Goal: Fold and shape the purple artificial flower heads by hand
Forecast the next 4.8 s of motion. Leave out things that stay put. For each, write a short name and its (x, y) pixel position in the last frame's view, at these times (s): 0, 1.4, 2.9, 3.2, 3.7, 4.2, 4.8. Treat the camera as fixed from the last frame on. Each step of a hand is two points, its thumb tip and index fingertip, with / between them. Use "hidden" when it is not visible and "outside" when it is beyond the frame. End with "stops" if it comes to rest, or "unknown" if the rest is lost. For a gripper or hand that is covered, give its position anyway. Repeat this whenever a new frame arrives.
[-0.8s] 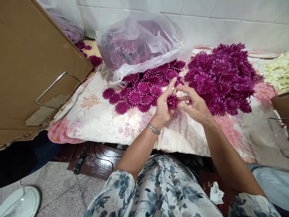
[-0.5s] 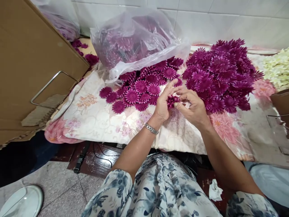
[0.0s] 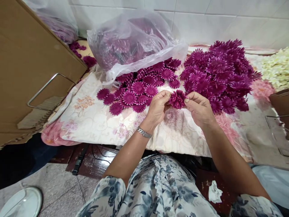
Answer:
left hand: (174, 91)/(171, 98) (178, 100)/(174, 101) (184, 104)/(176, 105) (181, 104)/(170, 107) (183, 106)/(176, 106) (180, 102)/(174, 106) (185, 107)/(178, 106)
right hand: (184, 100)/(187, 102) (176, 108)/(176, 103) (181, 106)/(183, 109) (180, 107)/(182, 110) (180, 106)/(182, 109) (181, 105)/(183, 108) (180, 107)/(182, 108)

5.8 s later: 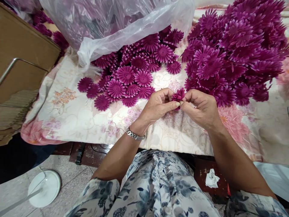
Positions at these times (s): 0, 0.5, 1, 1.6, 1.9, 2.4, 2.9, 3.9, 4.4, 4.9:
stack of purple fabric flower layers: (179, 96) (176, 101) (176, 101) (177, 100) (178, 100) (174, 110) (177, 105) (177, 104) (175, 112) (176, 105)
left hand: (186, 104)/(175, 101) (176, 107)/(172, 103) (175, 105)/(168, 102) (175, 105)/(170, 104) (177, 105)/(171, 104) (173, 111)/(168, 109) (180, 108)/(173, 105) (179, 106)/(171, 106) (174, 113)/(171, 109) (176, 107)/(169, 106)
right hand: (182, 104)/(183, 106) (182, 106)/(184, 106) (181, 104)/(182, 104) (180, 102)/(180, 105) (182, 104)/(183, 106) (184, 108)/(182, 111) (185, 107)/(184, 109) (183, 106)/(182, 109) (185, 109)/(184, 112) (178, 105)/(181, 108)

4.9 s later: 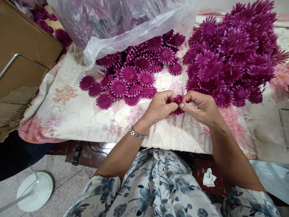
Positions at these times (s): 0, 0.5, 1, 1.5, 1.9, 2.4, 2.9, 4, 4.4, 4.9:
stack of purple fabric flower layers: (178, 104) (176, 109) (179, 105) (179, 106) (179, 106) (180, 106) (179, 102) (169, 104) (176, 102) (182, 101)
single purple fabric flower layer: hidden hidden hidden hidden hidden hidden hidden (200, 104) (217, 94) hidden
left hand: (178, 106)/(172, 105) (173, 112)/(171, 111) (179, 107)/(172, 107) (183, 107)/(176, 106) (179, 106)/(174, 106) (180, 106)/(175, 108) (176, 104)/(176, 107) (175, 106)/(173, 105) (181, 102)/(178, 100) (182, 98)/(181, 99)
right hand: (180, 105)/(183, 107) (184, 110)/(185, 114) (184, 108)/(184, 110) (186, 108)/(185, 108) (184, 106)/(186, 107) (184, 107)/(186, 108) (186, 106)/(182, 105) (200, 105)/(200, 108) (222, 93)/(219, 93) (213, 84)/(209, 85)

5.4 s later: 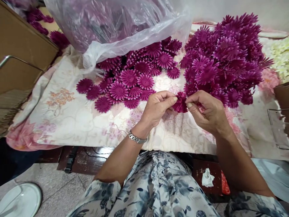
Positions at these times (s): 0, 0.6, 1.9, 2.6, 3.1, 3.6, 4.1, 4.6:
stack of purple fabric flower layers: (181, 102) (181, 104) (181, 106) (181, 105) (180, 110) (174, 98) (178, 99) (180, 101)
left hand: (183, 98)/(177, 100) (179, 99)/(175, 101) (182, 101)/(177, 105) (182, 104)/(178, 106) (180, 109)/(175, 107) (176, 99)/(171, 97) (178, 99)/(176, 98) (183, 105)/(179, 99)
right hand: (187, 105)/(186, 107) (189, 106)/(191, 108) (184, 108)/(188, 109) (183, 107)/(185, 107) (186, 112)/(189, 112) (254, 76)/(247, 73) (178, 110)/(179, 105) (185, 104)/(185, 106)

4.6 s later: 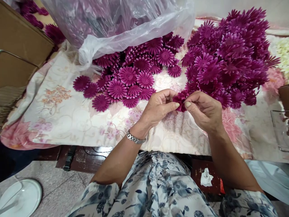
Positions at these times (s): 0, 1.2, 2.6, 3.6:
left hand: (185, 105)/(180, 99) (176, 104)/(173, 100) (178, 103)/(176, 103) (179, 99)/(175, 106)
right hand: (187, 104)/(186, 106) (186, 98)/(187, 92) (252, 72)/(286, 33) (181, 105)/(180, 108)

